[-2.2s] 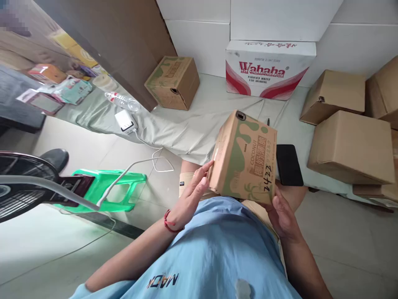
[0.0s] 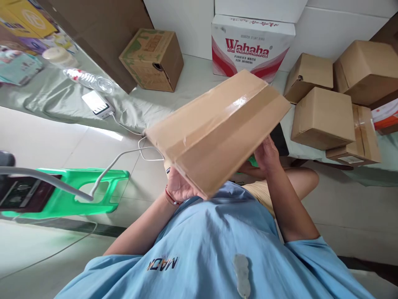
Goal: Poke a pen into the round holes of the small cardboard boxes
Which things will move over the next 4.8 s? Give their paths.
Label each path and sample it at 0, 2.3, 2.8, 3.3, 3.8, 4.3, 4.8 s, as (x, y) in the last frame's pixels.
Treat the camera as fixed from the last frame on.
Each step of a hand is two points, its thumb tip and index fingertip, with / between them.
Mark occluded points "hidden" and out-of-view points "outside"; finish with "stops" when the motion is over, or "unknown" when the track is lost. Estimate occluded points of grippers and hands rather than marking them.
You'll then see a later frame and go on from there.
green-printed coconut cardboard box marked 2422: (218, 133) (218, 134) (207, 124) (208, 131) (206, 131) stops
black pen with clear barrel: (254, 101) (254, 101) (254, 101) (253, 101) (274, 89) (248, 89) (248, 84)
right hand: (263, 134)/(254, 123) (247, 134)/(253, 116) (252, 103)/(253, 105) (255, 107)/(259, 96) (273, 93)/(273, 90) (238, 93)/(240, 94) (239, 92)/(237, 96)

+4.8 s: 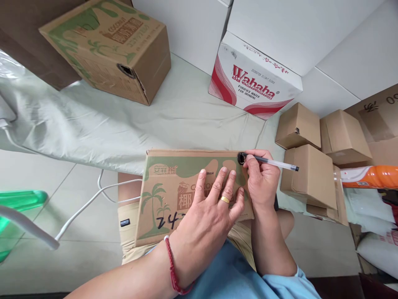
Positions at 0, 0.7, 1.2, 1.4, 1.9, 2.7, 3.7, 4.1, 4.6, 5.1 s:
black pen with clear barrel: (271, 162) (270, 163) (274, 165) (277, 166) (278, 167) (271, 166) (276, 166) (289, 174) (249, 176) (250, 176)
right hand: (250, 155)/(245, 156) (249, 155)/(245, 158) (253, 162)/(248, 165) (256, 162)/(252, 166) (259, 159)/(255, 161) (252, 155)/(248, 158) (258, 156)/(254, 158) (268, 160)/(264, 160) (251, 173)/(252, 179) (257, 189)/(272, 185)

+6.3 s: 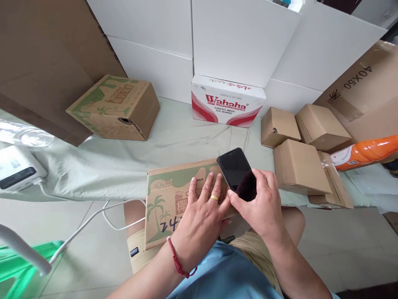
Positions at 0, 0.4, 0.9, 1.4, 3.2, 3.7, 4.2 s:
green-printed coconut cardboard box marked 2422: (190, 199) (190, 200) (192, 200) (192, 197) (89, 170) (110, 161) (110, 161)
black smartphone: (238, 174) (237, 176) (262, 178) (260, 185) (264, 183) stops
left hand: (229, 218)/(234, 189) (230, 217)/(235, 189) (230, 220)/(231, 191) (229, 218)/(231, 189) (74, 207)/(79, 203) (194, 204)/(191, 208) (289, 178)/(280, 171)
right hand: (233, 188)/(248, 171) (232, 187)/(247, 169) (254, 181)/(269, 174) (254, 185)/(266, 182) (233, 207)/(234, 190) (338, 189)/(355, 188) (317, 183)/(309, 186)

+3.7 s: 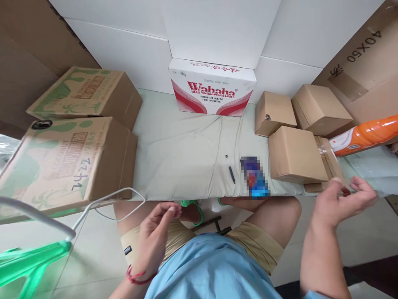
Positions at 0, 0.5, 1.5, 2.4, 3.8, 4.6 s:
plain small brown cardboard box: (297, 154) (293, 156) (192, 188) (198, 191) (249, 196) (265, 189)
black pen with clear barrel: (231, 173) (231, 173) (231, 173) (231, 173) (300, 195) (302, 202)
black smartphone: (254, 177) (254, 177) (269, 179) (288, 175) stops
left hand: (177, 204)/(177, 207) (281, 169)/(273, 162) (172, 217)/(161, 221) (176, 214)/(171, 210) (218, 247)/(204, 197) (223, 220)/(233, 190)
right hand: (334, 178)/(353, 176) (313, 173)/(305, 176) (250, 194)/(272, 175) (262, 177)/(267, 169) (289, 181)/(278, 179) (301, 196)/(284, 185)

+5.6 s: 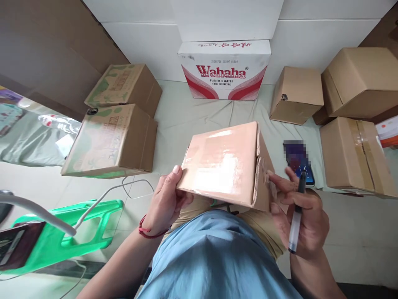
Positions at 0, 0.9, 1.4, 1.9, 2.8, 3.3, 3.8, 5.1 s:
plain small brown cardboard box: (225, 168) (223, 172) (226, 174) (217, 167) (248, 144) (250, 153) stops
black pen with clear barrel: (297, 212) (261, 181) (275, 168) (269, 156) (368, 201) (351, 200) (355, 190) (358, 184)
left hand: (183, 165)/(182, 197) (206, 166)/(203, 176) (192, 170)/(201, 180) unknown
right hand: (268, 205)/(283, 206) (246, 183)/(246, 172) (259, 161)/(257, 155) (254, 144)/(259, 141) (326, 180)/(329, 175) (288, 182)/(285, 179) (299, 172)/(293, 173) (314, 172)/(301, 178)

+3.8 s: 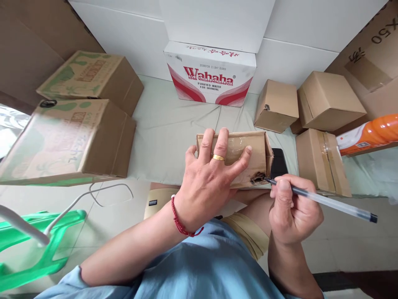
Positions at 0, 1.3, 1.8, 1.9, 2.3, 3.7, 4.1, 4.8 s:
plain small brown cardboard box: (235, 159) (233, 162) (233, 161) (233, 161) (233, 165) (226, 159) (172, 157) (240, 123)
black pen with clear barrel: (322, 199) (322, 193) (322, 194) (319, 193) (334, 197) (347, 193) (250, 172) (242, 163)
left hand: (236, 178)/(249, 150) (234, 180)/(250, 154) (229, 179)/(249, 153) (229, 179)/(249, 153) (231, 180)/(250, 156) (220, 182)/(237, 149) (163, 177)/(152, 129) (235, 147)/(242, 123)
right hand: (278, 180)/(274, 180) (290, 180)/(280, 185) (284, 180)/(276, 183) (284, 181)/(276, 183) (295, 184)/(283, 191) (311, 179)/(300, 183) (240, 172)/(253, 183) (270, 174)/(288, 170)

